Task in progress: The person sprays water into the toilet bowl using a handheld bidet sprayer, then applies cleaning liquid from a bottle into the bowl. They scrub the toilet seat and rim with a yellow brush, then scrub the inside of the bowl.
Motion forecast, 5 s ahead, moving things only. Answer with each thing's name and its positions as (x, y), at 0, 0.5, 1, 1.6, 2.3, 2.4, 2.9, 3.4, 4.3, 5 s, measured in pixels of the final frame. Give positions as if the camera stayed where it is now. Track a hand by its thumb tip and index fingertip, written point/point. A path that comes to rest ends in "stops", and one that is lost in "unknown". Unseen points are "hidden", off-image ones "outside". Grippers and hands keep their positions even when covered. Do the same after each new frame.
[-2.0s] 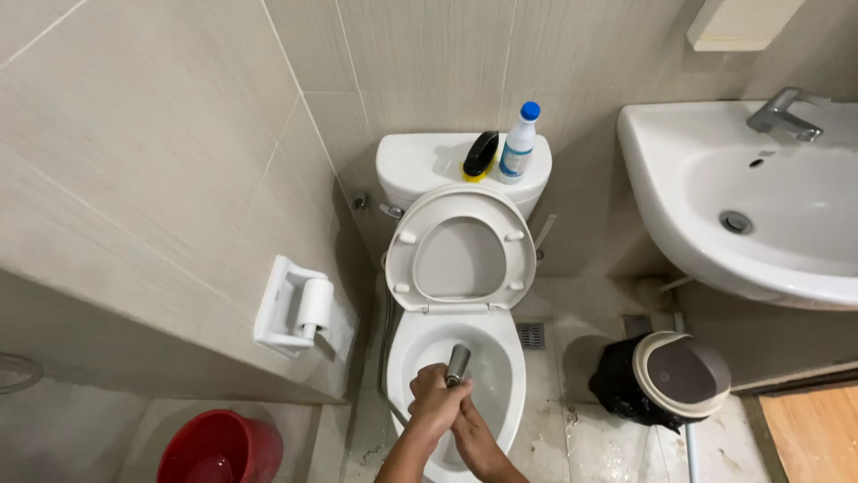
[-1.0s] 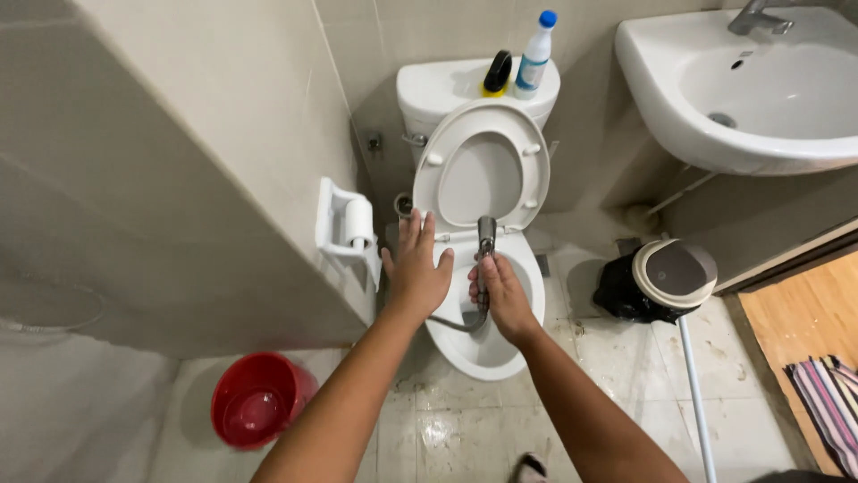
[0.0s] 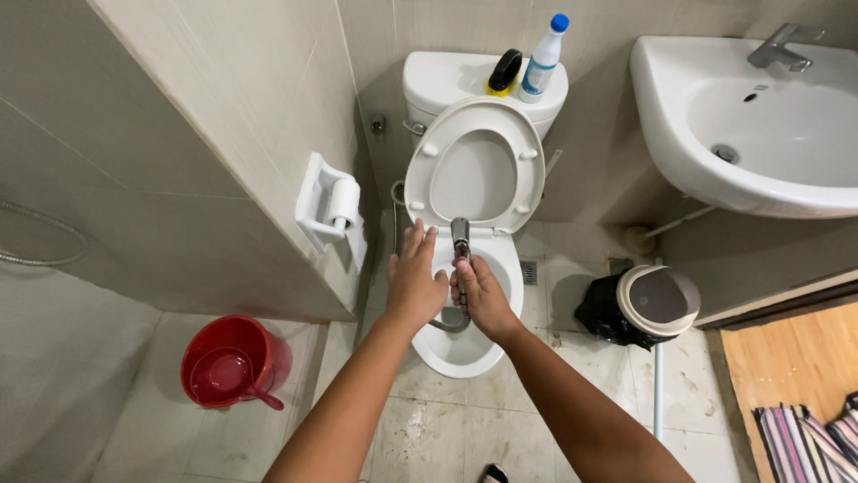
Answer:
chrome handheld bidet sprayer: (461, 246) (512, 228) (517, 270) (502, 283) (465, 291) (447, 299) (404, 344) (403, 387) (421, 436) (436, 437)
left hand: (440, 275)/(430, 228) (453, 277)/(446, 231) (455, 286)/(451, 240) (439, 287)/(437, 244) (422, 301)/(427, 258) (411, 308)/(417, 266) (369, 343)/(378, 294) (374, 402)/(388, 353) (422, 445)/(421, 441) (439, 445)/(436, 445)
right hand: (463, 264)/(452, 267) (512, 244)/(495, 248) (519, 276)/(502, 281) (505, 289)/(487, 302) (468, 302)/(454, 315) (449, 312)/(437, 325) (402, 360)/(392, 370) (401, 408)/(391, 420) (418, 458)/(399, 436) (433, 459)/(410, 437)

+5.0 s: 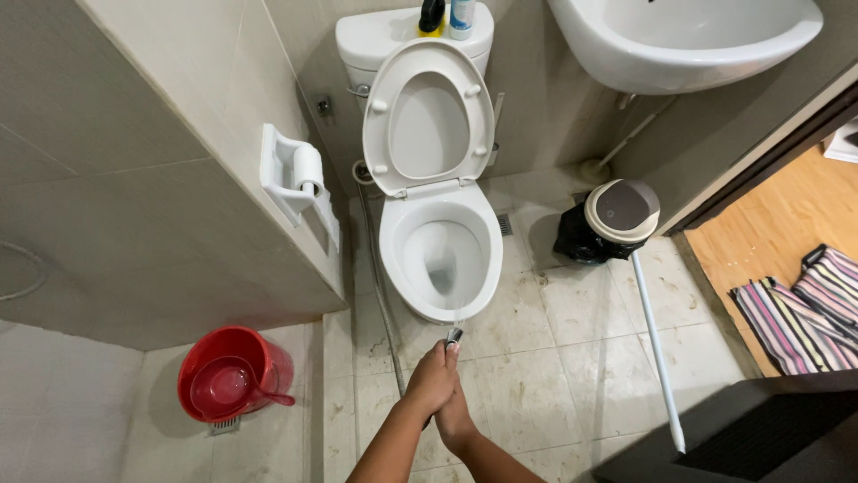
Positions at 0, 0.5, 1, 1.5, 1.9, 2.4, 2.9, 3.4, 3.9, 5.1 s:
chrome handheld bidet sprayer: (452, 342) (470, 320) (466, 297) (426, 302) (427, 307) (414, 318) (402, 312) (418, 313) (421, 308) (412, 280)
left hand: (455, 343)/(453, 350) (473, 324)/(468, 323) (469, 302)/(465, 297) (430, 305)/(430, 304) (430, 309)/(430, 313) (417, 317)/(413, 326) (405, 310)/(398, 325) (420, 310)/(416, 322) (423, 306)/(417, 321) (415, 285)/(415, 297)
right hand: (453, 359)/(427, 354) (469, 340)/(448, 332) (464, 321)/(445, 316) (432, 318)/(407, 323) (419, 334)/(403, 334) (420, 331)/(383, 334) (402, 333)/(383, 318) (420, 330)/(384, 328) (427, 322)/(389, 319) (417, 304)/(398, 332)

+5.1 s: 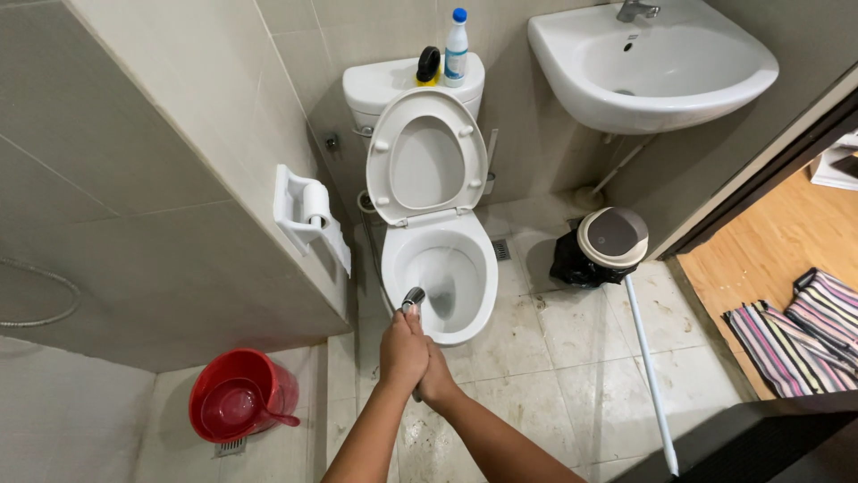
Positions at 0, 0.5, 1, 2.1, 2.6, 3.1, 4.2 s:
chrome handheld bidet sprayer: (410, 303) (417, 292) (421, 294) (384, 347) (369, 336) (388, 304) (375, 153)
left hand: (413, 308)/(414, 320) (424, 300)/(425, 308) (429, 301)/(428, 306) (388, 354)/(383, 370) (375, 345)/(372, 361) (397, 318)/(396, 326) (385, 164)/(388, 163)
right hand: (414, 325)/(397, 351) (419, 325)/(404, 331) (425, 327)/(408, 328) (387, 370)/(368, 402) (370, 370)/(362, 396) (390, 338)/(389, 335) (400, 192)/(392, 177)

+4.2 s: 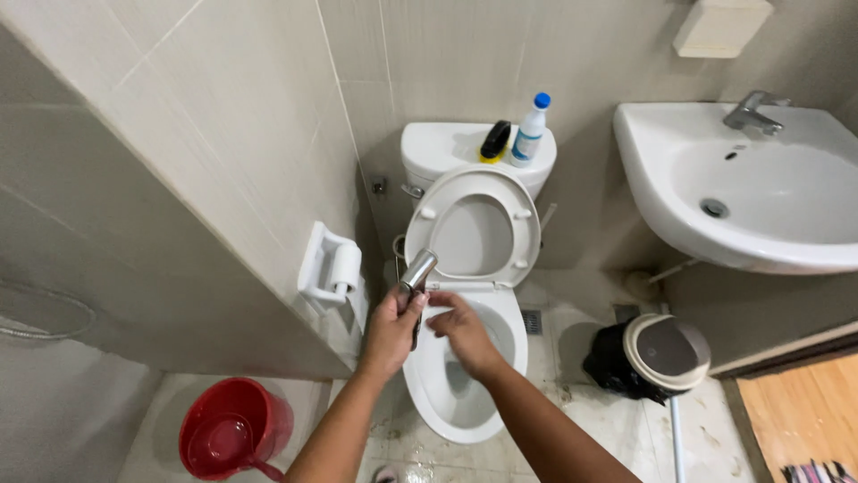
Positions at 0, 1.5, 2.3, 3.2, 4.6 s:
chrome handheld bidet sprayer: (413, 279) (408, 169) (426, 183) (403, 192) (414, 255)
white cleaner bottle with blue label: (530, 133) (530, 133) (532, 140) (455, 194) (455, 249)
blue bottle cap: (542, 101) (542, 101) (541, 115) (478, 151) hidden
left hand: (421, 296)/(426, 291) (413, 186)/(416, 173) (443, 185)/(436, 182) (435, 223)/(433, 202) (441, 288)/(437, 261)
right hand: (432, 323)/(428, 298) (411, 168)/(413, 147) (514, 146)/(555, 127) (441, 201)/(452, 176) (423, 272)/(457, 228)

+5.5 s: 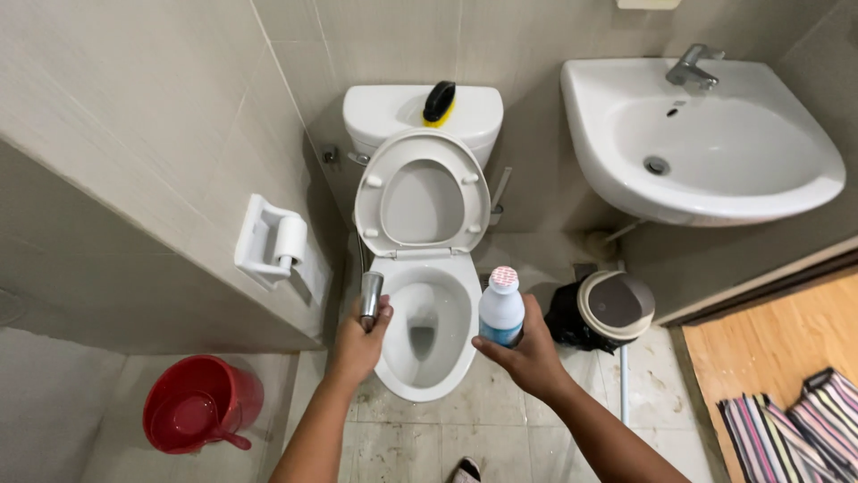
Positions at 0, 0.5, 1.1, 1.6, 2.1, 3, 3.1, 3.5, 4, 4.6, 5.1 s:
chrome handheld bidet sprayer: (370, 301) (330, 331) (328, 279) (363, 217) (355, 232) (337, 320) (334, 333) (340, 370) (356, 388) (365, 314) (371, 219)
white cleaner bottle with blue label: (501, 311) (431, 421) (392, 330) (418, 138) (413, 129) (408, 347) (404, 366) (404, 401) (428, 431) (438, 350) (426, 225)
white toilet seat ring: (422, 197) (422, 197) (422, 197) (422, 197) (423, 199) (431, 294) (429, 303) (426, 315) (429, 326) stops
left hand: (389, 309)/(384, 302) (350, 347)/(331, 335) (347, 292)/(339, 285) (380, 223)/(376, 223) (372, 237)/(367, 236) (353, 328)/(348, 325) (349, 341)/(345, 340) (355, 374)/(351, 373) (372, 392)/(365, 390) (379, 322)/(366, 318) (385, 221)/(372, 228)
right hand: (475, 342)/(497, 302) (427, 423)/(461, 379) (403, 340)/(432, 299) (417, 184)/(435, 130) (414, 172)/(427, 130) (411, 365)/(435, 324) (408, 383)/(433, 342) (408, 415)/(424, 391) (424, 421)/(450, 389) (432, 354)/(470, 330) (427, 254)/(458, 242)

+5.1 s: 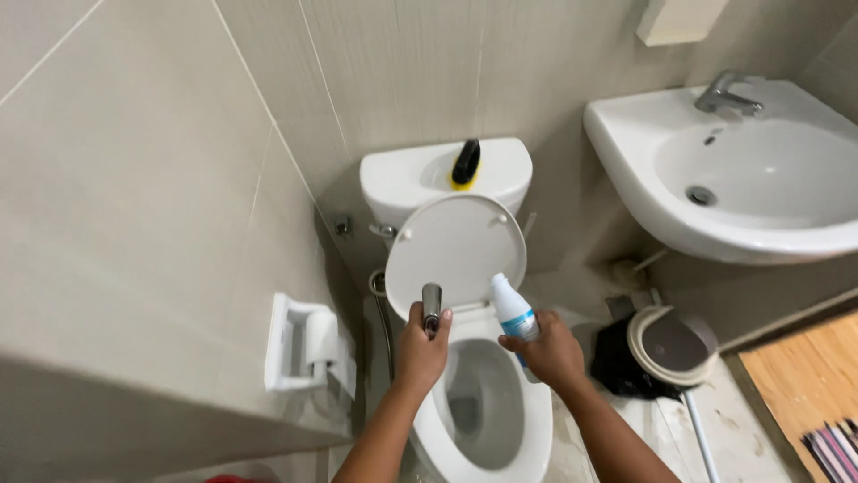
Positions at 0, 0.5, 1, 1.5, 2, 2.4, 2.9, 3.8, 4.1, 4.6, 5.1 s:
chrome handheld bidet sprayer: (432, 309) (410, 272) (417, 273) (406, 289) (398, 342) (399, 410) outside (403, 425) (409, 420) (443, 433) (432, 455)
white cleaner bottle with blue label: (516, 318) (472, 244) (467, 259) (470, 261) (466, 328) (467, 410) outside (442, 385) (495, 337) (558, 429) (514, 462)
left hand: (450, 311)/(432, 318) (427, 270)/(416, 277) (433, 271)/(423, 278) (422, 287)/(416, 292) (412, 345)/(405, 337) (415, 415)/(408, 405) outside (419, 433)/(414, 424) (425, 429)/(418, 415) (456, 438)/(450, 425) (448, 460)/(442, 445)
right hand: (500, 340)/(529, 319) (464, 264)/(487, 258) (459, 284)/(481, 267) (462, 287)/(483, 267) (458, 354)/(477, 325) (465, 446)/(484, 408) outside (449, 418)/(461, 384) (489, 364)/(507, 350) (560, 459)/(578, 430) outside/(529, 470)

